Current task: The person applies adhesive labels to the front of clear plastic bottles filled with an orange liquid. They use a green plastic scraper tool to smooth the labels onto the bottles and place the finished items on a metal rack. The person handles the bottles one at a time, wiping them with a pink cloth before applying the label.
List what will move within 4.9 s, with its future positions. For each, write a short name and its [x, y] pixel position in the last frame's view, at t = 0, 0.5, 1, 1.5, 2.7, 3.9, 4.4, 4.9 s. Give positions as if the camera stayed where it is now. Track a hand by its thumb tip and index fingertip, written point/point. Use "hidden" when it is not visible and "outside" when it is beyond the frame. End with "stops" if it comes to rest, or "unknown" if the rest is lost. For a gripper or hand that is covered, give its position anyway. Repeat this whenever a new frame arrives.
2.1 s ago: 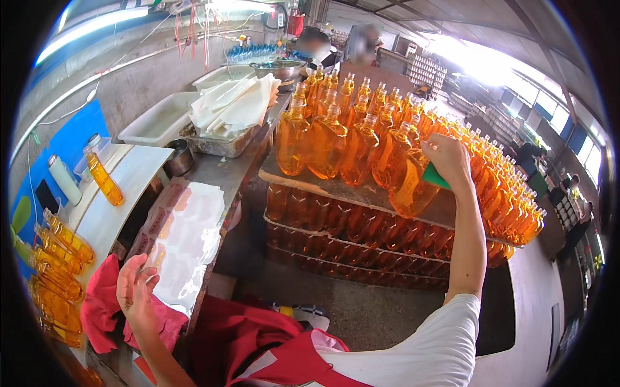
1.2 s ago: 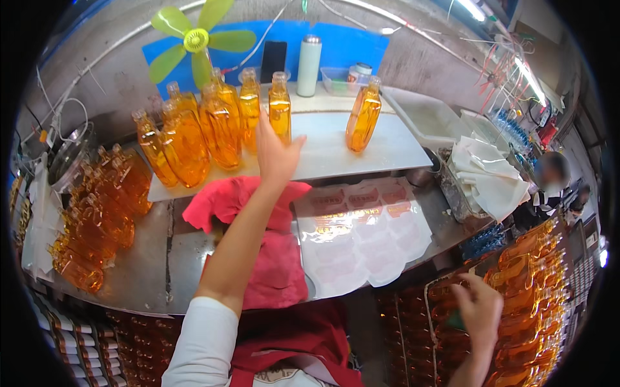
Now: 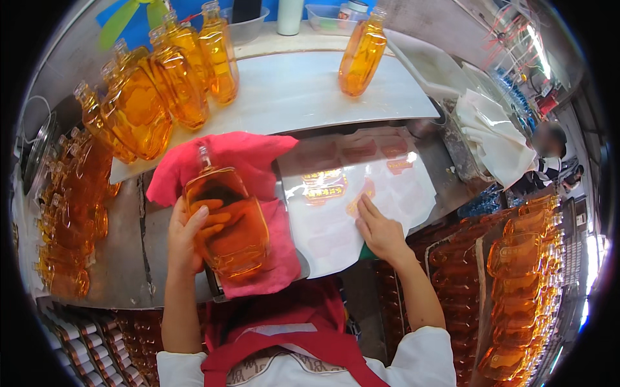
green plastic scraper: [368, 253] [370, 306] hidden hidden [286, 262] [279, 264] [306, 215] [206, 170]
gold-lettered label: [361, 198] [357, 251] [227, 215] [232, 219] [233, 221] [234, 214] [228, 219] [224, 215]
left hand: [205, 207]/[203, 188] [208, 214]/[185, 179] [206, 199]/[199, 177] [217, 196]/[201, 179] [220, 242]/[201, 200] [236, 243]/[216, 191] [237, 242]/[212, 188] [240, 244]/[184, 186]
right hand: [359, 227]/[362, 204] [359, 268]/[355, 260] [257, 228]/[232, 225] [261, 258]/[246, 236] [252, 233]/[266, 188] [245, 234]/[260, 188] [302, 190]/[300, 180] [216, 177]/[205, 166]

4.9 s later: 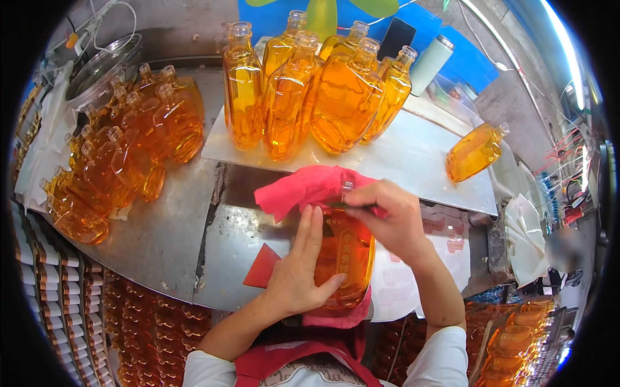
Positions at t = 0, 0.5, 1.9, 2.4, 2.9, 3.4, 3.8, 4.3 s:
green plastic scraper: [351, 206] [359, 242] hidden hidden outside [399, 292] [401, 343] [418, 348]
orange bottle: [290, 104] [290, 104] [290, 104] [290, 104] [290, 104] [312, 104] [295, 170] [338, 249]
gold-lettered label: [403, 251] [403, 251] [403, 251] [403, 251] [403, 251] [395, 251] [402, 289] [414, 311]
left hand: [342, 280]/[315, 208] [315, 269]/[293, 215] [439, 356]/[460, 326] [425, 319]/[446, 296] [282, 135]/[234, 101] [315, 126]/[290, 87] [271, 196]/[222, 117] [327, 233]/[311, 194]
right hand: [355, 216]/[354, 203] [362, 263]/[367, 258] unknown

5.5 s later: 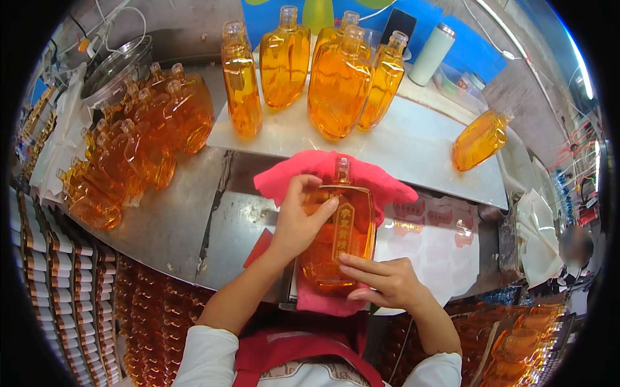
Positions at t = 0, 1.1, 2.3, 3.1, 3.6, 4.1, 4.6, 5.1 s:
green plastic scraper: hidden [365, 285] [371, 284] [370, 285] [362, 283] [365, 282] [389, 258] [363, 171]
left hand: [334, 202]/[319, 183] [335, 248]/[339, 204] [332, 247]/[330, 200] [324, 250]/[324, 206] [336, 256]/[335, 206] [337, 257]/[334, 206] [339, 256]/[336, 206] [339, 256]/[311, 189]
right hand: [350, 292]/[349, 266] [349, 249]/[370, 211] [354, 248]/[371, 210] [355, 249]/[377, 210] [349, 250]/[374, 211] [356, 246]/[372, 212] [393, 253]/[397, 224] [360, 188]/[364, 172]

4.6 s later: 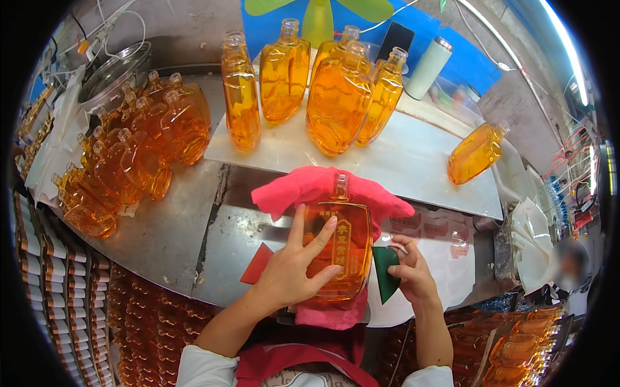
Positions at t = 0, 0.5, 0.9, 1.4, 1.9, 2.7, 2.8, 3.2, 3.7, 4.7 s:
green plastic scraper: [386, 272] [361, 187] [348, 256] [333, 287] [377, 285] hidden hidden outside outside [431, 296]
orange bottle: [337, 250] [338, 248] [331, 250] [331, 246] [344, 282] outside outside outside hidden hidden
orange bottle: [382, 101] [382, 101] [382, 101] [382, 101] [382, 101] [382, 101] [382, 101] [382, 101] [382, 101] [419, 148]
left hand: [336, 271]/[334, 221] [337, 271]/[309, 205] [328, 272]/[292, 206] [299, 240]/[293, 210] [301, 275]/[303, 221] [415, 357]/[443, 324] [421, 360]/[446, 323] [422, 350]/[444, 322] [416, 313]/[437, 291] [441, 88]/[434, 63]
right hand: [390, 267]/[393, 238] [357, 204]/[362, 188] [363, 265]/[368, 264] [352, 294]/[353, 296] [360, 260]/[375, 228] unknown

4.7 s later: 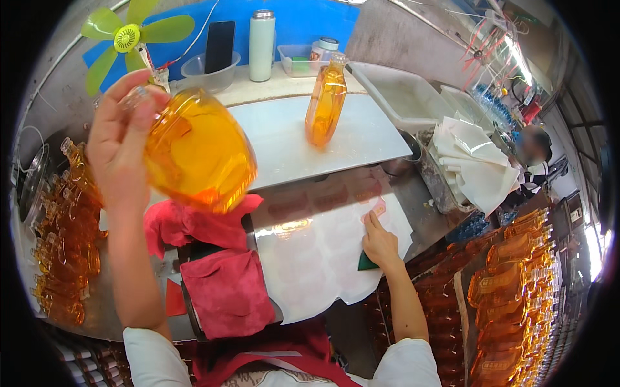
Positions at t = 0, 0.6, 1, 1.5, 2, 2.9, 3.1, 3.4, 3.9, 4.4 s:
green plastic scraper: [367, 262] [387, 302] [377, 322] hidden hidden [248, 315] [248, 313] [248, 312] [256, 271] [190, 240]
orange bottle: [197, 150] [196, 273] [210, 263] [220, 269] [221, 270] [217, 273] [220, 270] stops
gold-lettered label: [375, 210] [381, 257] [337, 284] [203, 270] [204, 273] [202, 275] [204, 272] [203, 271] [198, 273] hidden
left hand: [153, 100]/[151, 77] [164, 223]/[169, 206] [191, 268]/[162, 235] [192, 259]/[177, 234] [194, 249]/[178, 232] [207, 293]/[189, 255] [212, 291]/[192, 252] [213, 290]/[190, 250] [215, 292]/[192, 249] [217, 292]/[174, 244]
right hand: [370, 237]/[370, 218] [385, 279]/[383, 266] [348, 288]/[338, 279] [239, 289]/[212, 272] [231, 313]/[214, 280] [224, 283]/[235, 238] [224, 283]/[236, 236] [226, 282]/[236, 235] [250, 272]/[252, 242] [197, 245]/[187, 228]

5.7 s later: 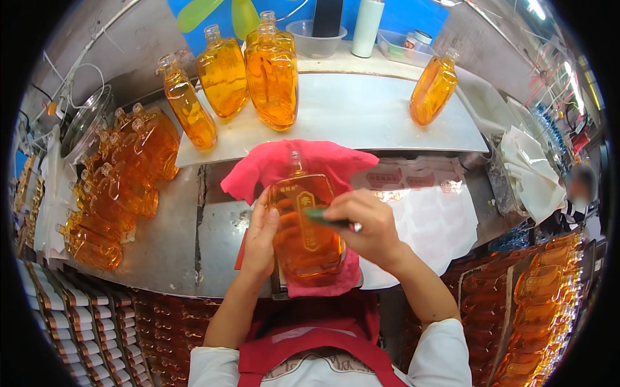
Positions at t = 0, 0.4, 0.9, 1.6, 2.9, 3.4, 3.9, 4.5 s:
green plastic scraper: [322, 217] [327, 239] [349, 287] hidden hidden [461, 308] [415, 243] [411, 278]
orange bottle: [306, 224] [304, 225] [305, 226] [334, 288] hidden hidden hidden hidden
orange bottle: [273, 80] [273, 80] [273, 80] [273, 80] [273, 80] [273, 80] [273, 94] [294, 139]
gold-lettered label: hidden hidden hidden hidden hidden hidden [419, 195] [414, 231]
left hand: [275, 210]/[275, 188] [272, 208]/[272, 187] [276, 212]/[271, 188] [304, 299]/[322, 240] [410, 217]/[415, 192] [280, 90]/[236, 50] [265, 93]/[240, 64] [260, 116]/[231, 80]
right hand: [336, 235]/[334, 227] [340, 247]/[341, 240] [364, 285]/[361, 285] [370, 307]/[386, 302] unknown

